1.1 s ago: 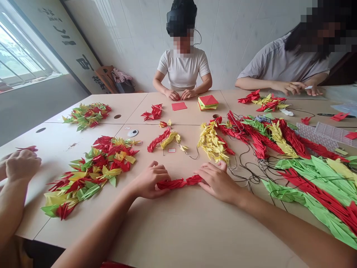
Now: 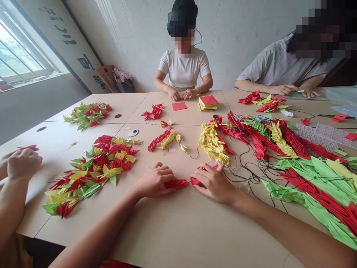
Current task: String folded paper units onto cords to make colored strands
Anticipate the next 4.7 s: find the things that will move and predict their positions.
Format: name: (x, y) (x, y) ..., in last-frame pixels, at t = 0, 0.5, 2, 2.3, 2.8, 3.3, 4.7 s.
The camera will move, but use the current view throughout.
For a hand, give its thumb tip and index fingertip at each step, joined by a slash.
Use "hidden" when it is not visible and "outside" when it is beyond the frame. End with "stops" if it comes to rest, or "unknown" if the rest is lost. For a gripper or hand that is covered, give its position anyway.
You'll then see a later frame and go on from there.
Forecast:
right hand: (194, 182)/(192, 181) (191, 185)/(187, 182) (199, 181)/(195, 182) (188, 191)/(185, 179) (192, 184)/(192, 183) (190, 186)/(188, 184) (190, 191)/(188, 181)

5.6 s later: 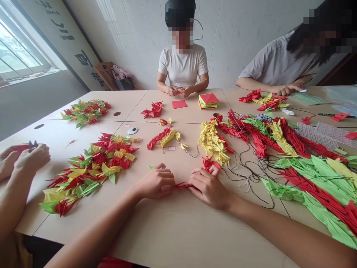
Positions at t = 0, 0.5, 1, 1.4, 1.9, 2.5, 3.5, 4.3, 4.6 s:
long red folded-paper strand: (187, 185) (191, 186) (196, 180) (196, 179) (197, 173) (195, 169) (191, 171) (188, 174) (188, 173)
left hand: (174, 185)/(172, 189) (174, 185)/(173, 188) (177, 184)/(176, 187) (173, 182)/(173, 186) (171, 181)/(171, 184) (166, 182)/(163, 186) (163, 178)/(160, 182) (157, 182)/(154, 182) (155, 178)/(153, 179)
right hand: (190, 185)/(192, 187) (193, 188)/(190, 183) (188, 188)/(185, 186) (189, 187)/(186, 184) (190, 183)/(184, 174) (187, 186)/(181, 175) (194, 184)/(186, 173) (201, 175)/(192, 168) (203, 171)/(196, 167)

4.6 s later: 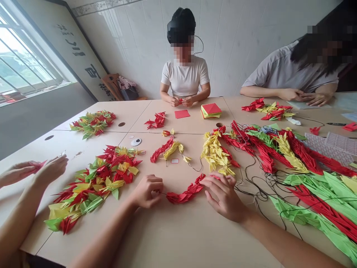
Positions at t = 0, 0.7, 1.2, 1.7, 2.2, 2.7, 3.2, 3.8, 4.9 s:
left hand: (158, 195)/(157, 196) (153, 190)/(151, 193) (175, 200)/(174, 186) (178, 196)/(177, 187) (179, 197)/(179, 187) (180, 199)/(178, 189) (183, 196)/(185, 188) (172, 198)/(177, 185) (163, 193)/(167, 185)
right hand: (208, 189)/(200, 184) (211, 181)/(205, 178) (206, 189)/(200, 179) (206, 187)/(199, 182) (199, 194)/(195, 182) (202, 193)/(198, 182) (200, 191)/(195, 185) (204, 189)/(199, 181) (231, 178)/(237, 183)

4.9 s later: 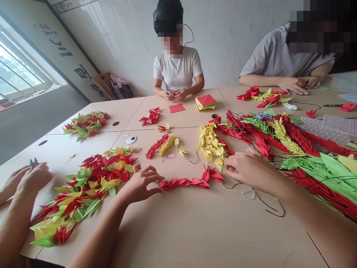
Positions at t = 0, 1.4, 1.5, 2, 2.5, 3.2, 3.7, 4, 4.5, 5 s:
long red folded-paper strand: (192, 182) (204, 187) (216, 192) (233, 130) (217, 126) (206, 139) stops
yellow folded-paper strand on black cord: (171, 141) (171, 141) (171, 141) (171, 141) (171, 141) (171, 141) (171, 141) (171, 141) (174, 152) (175, 158)
short red folded-paper strand: (157, 144) (157, 144) (157, 144) (157, 144) (157, 144) (157, 144) (157, 144) (157, 144) (160, 149) (162, 153)
left hand: (160, 188)/(164, 180) (160, 183)/(163, 183) (160, 184)/(164, 184) (162, 186)/(165, 188) (161, 187)/(165, 189) (164, 189)/(167, 191) (165, 190)/(167, 193) (165, 191)/(167, 193) (165, 191)/(167, 193) (163, 183)/(165, 186)
right hand: (227, 167)/(233, 172) (242, 168)/(236, 167) (252, 162)/(246, 161) (254, 76)/(255, 73) (225, 111)/(223, 112) (246, 193)/(245, 193) (209, 173)/(215, 169) (190, 162)/(193, 162) (192, 182)/(191, 187) (195, 171)/(198, 177)

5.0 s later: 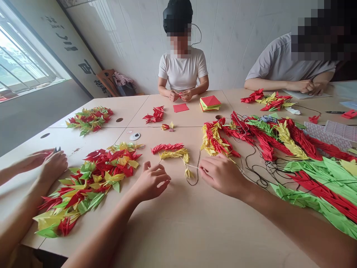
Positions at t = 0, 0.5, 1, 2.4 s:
yellow folded-paper strand on black cord: (180, 154) (180, 154) (180, 154) (175, 168)
thin pale stick: (193, 166) (200, 167) (199, 192) (199, 192)
left hand: (167, 179)/(170, 182) (164, 172)/(165, 170) (166, 173)/(165, 168) (161, 175)/(160, 156)
right hand: (201, 168)/(204, 175) (212, 169)/(216, 176) (213, 203)/(216, 206) (206, 174)/(208, 179)

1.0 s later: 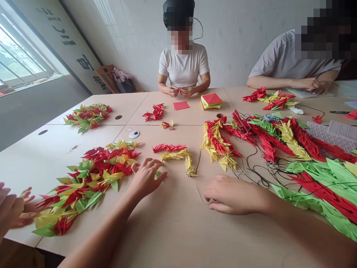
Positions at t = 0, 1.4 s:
yellow folded-paper strand on black cord: (181, 155) (175, 168)
left hand: (165, 172)/(165, 167) (160, 175)/(159, 156)
right hand: (213, 203)/(216, 207) (206, 174)/(208, 179)

